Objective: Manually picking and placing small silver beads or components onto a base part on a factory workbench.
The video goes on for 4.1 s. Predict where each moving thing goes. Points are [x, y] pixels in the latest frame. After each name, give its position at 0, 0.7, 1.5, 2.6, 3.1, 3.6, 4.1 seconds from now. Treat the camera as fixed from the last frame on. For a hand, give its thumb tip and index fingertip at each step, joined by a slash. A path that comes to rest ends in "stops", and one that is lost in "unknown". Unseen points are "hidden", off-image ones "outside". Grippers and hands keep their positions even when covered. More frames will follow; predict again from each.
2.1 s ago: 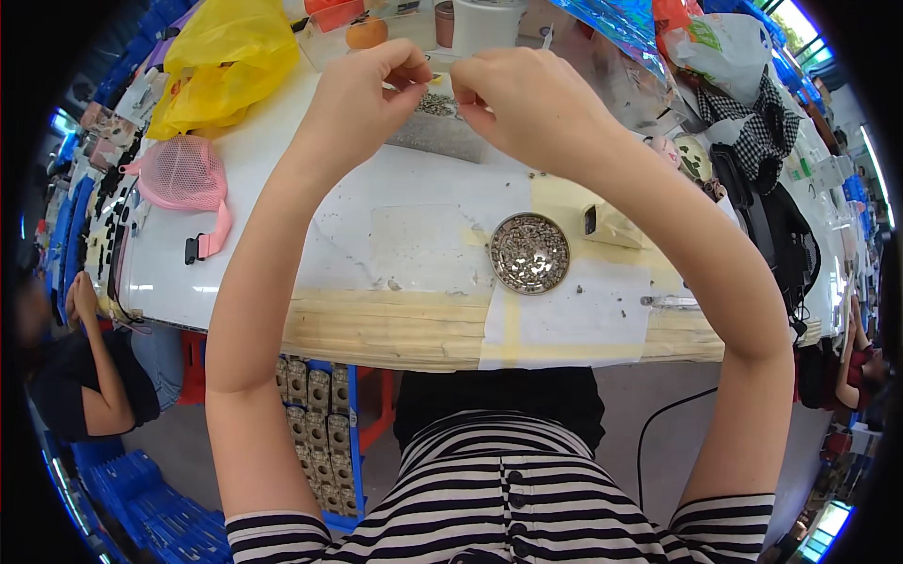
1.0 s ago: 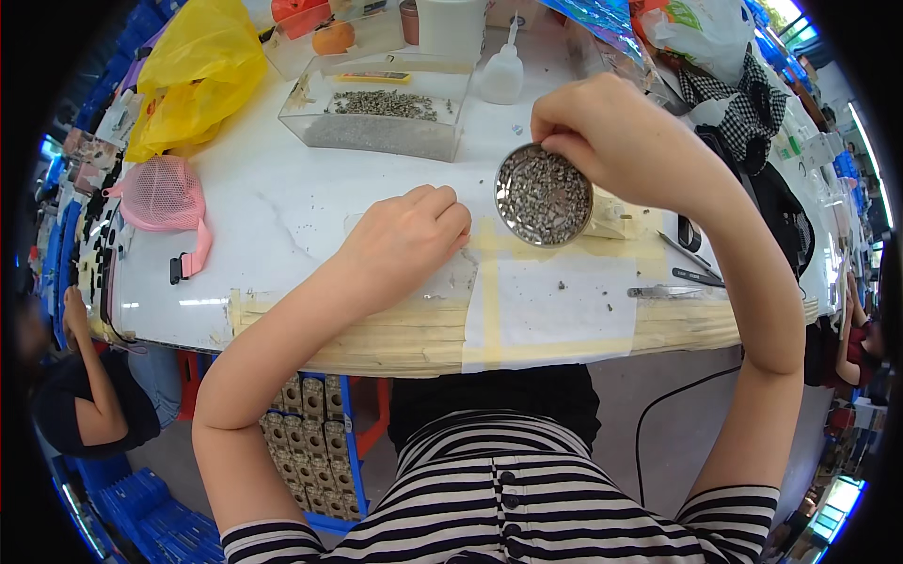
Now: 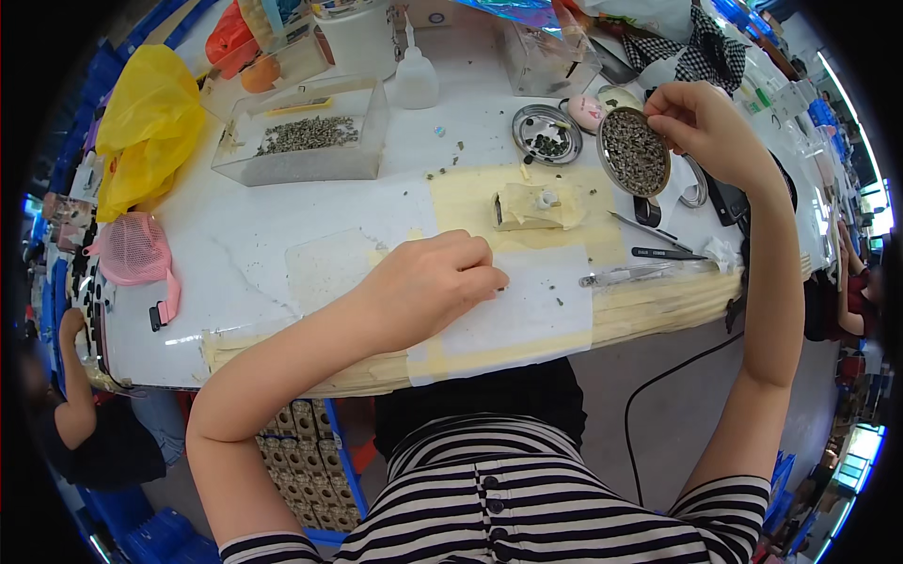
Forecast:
round metal dish of small silver parts: [634, 151] [642, 159] [617, 166] stops
tiny metal component: [502, 288] [436, 303] [433, 287] [463, 299] [473, 301] [471, 305] [467, 307]
left hand: [481, 295]/[490, 284] [424, 308]/[427, 300] [411, 281]/[435, 290] [443, 291]/[457, 313] [463, 318]/[457, 297] [454, 316]/[459, 297] [455, 317]/[459, 301]
right hand: [655, 121]/[654, 121] [663, 139]/[665, 139] [641, 145]/[645, 146] [484, 309]/[474, 289] [486, 307]/[479, 296] [479, 305]/[474, 305] [476, 300]/[470, 307]

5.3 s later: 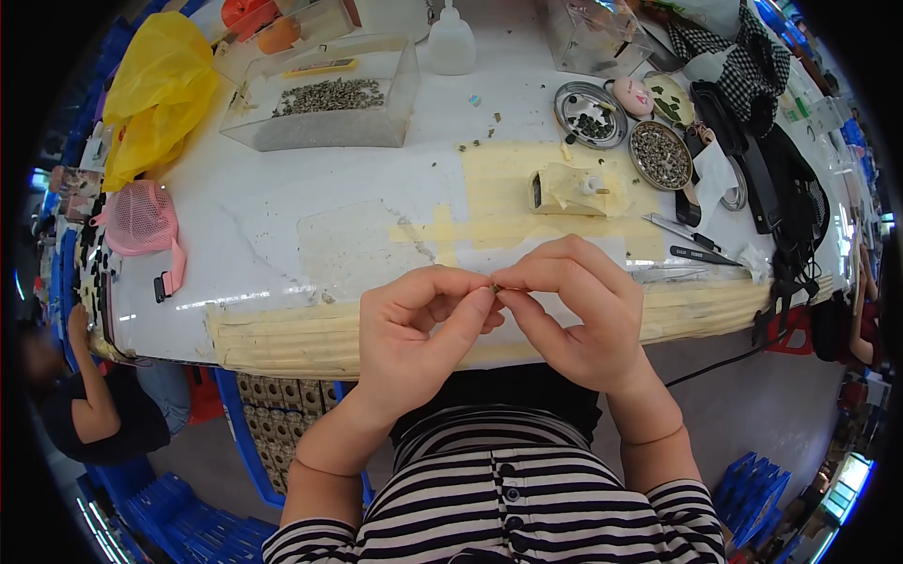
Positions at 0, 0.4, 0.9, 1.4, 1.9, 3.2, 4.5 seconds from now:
right hand: [509, 292]/[510, 276] [512, 294]/[506, 281] [515, 295]/[513, 281] [518, 298]/[519, 284] [514, 299]/[518, 285] [512, 291]/[517, 281] [508, 307]/[510, 294]

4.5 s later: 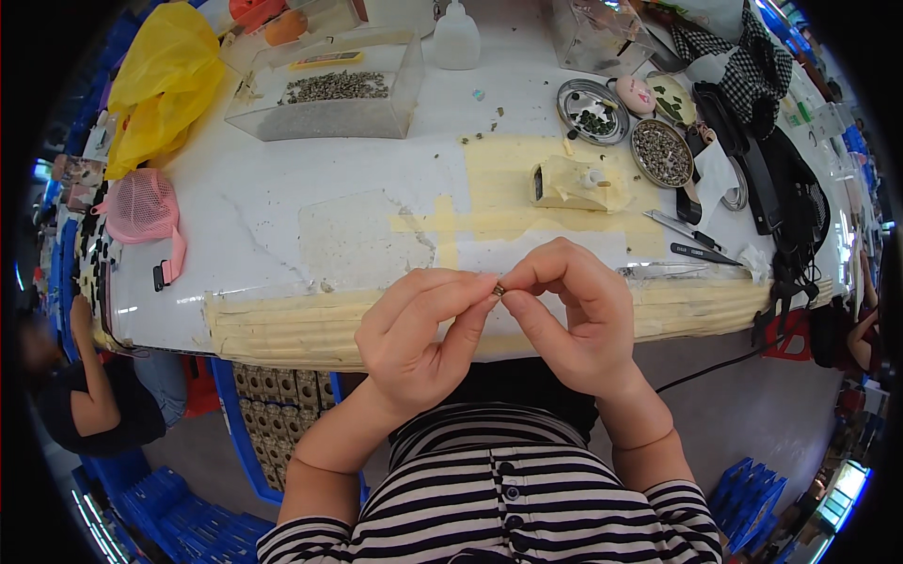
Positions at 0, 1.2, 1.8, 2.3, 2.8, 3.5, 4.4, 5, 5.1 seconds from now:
left hand: [486, 294]/[487, 277] [488, 300]/[490, 295] [483, 293]/[492, 285] [485, 289]/[492, 288] [485, 289]/[493, 284] [484, 296]/[489, 293] [482, 304]/[489, 298] [479, 298]/[486, 292] [478, 297]/[486, 291]

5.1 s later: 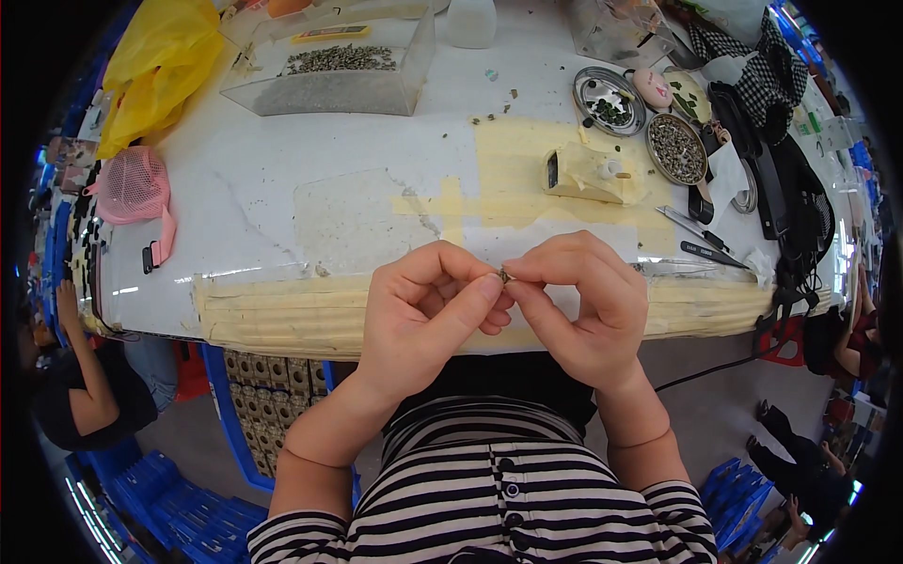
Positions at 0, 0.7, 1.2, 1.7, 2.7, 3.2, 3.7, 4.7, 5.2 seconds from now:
tiny metal component: [504, 276] [507, 276] [504, 273] [505, 275] [504, 274] [510, 277] [510, 294] [499, 274] [495, 271]

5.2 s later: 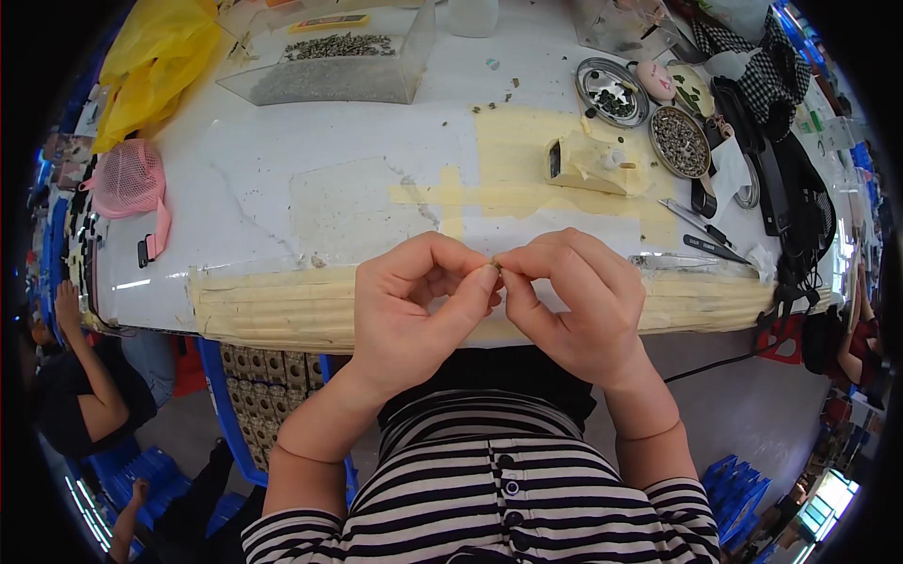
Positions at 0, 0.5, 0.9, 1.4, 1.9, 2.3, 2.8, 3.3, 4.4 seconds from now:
tiny metal component: [495, 262] [497, 263] [513, 274] [510, 278] [517, 266] [509, 266] [508, 277] stops
left hand: [486, 279]/[488, 275] [489, 280]/[487, 271] [494, 279]/[497, 267] [480, 279]/[499, 264] [497, 279]/[509, 264] [497, 281]/[497, 268] [494, 288]/[494, 281] [498, 288]/[499, 285] [488, 289]/[491, 286]
right hand: [510, 272]/[514, 262] [513, 271]/[516, 262] [531, 278]/[534, 263] [523, 288]/[522, 267] [524, 268]/[531, 248] [521, 272]/[524, 254] [529, 285]/[528, 268] stops

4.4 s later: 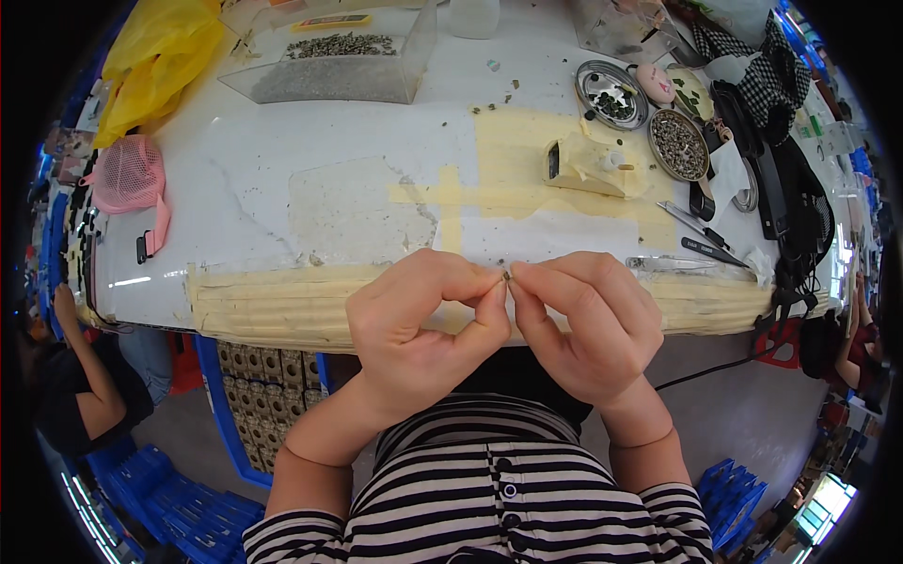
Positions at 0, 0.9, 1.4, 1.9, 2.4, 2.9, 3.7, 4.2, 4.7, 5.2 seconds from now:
left hand: [486, 289]/[489, 286] [491, 289]/[492, 280] [483, 275]/[488, 276] [491, 277]/[496, 275] [501, 284]/[510, 267] [499, 285]/[501, 265] [494, 277]/[502, 261] [494, 273]/[499, 258] [492, 272]/[497, 261] [496, 276]/[493, 270]
right hand: [525, 284]/[530, 269] [525, 284]/[527, 270] [517, 277]/[514, 258] [519, 277]/[519, 261] [523, 282]/[520, 271] [521, 290]/[508, 282] [517, 292]/[512, 280] [517, 285]/[518, 271] [517, 286]/[519, 276] [518, 284]/[526, 277]

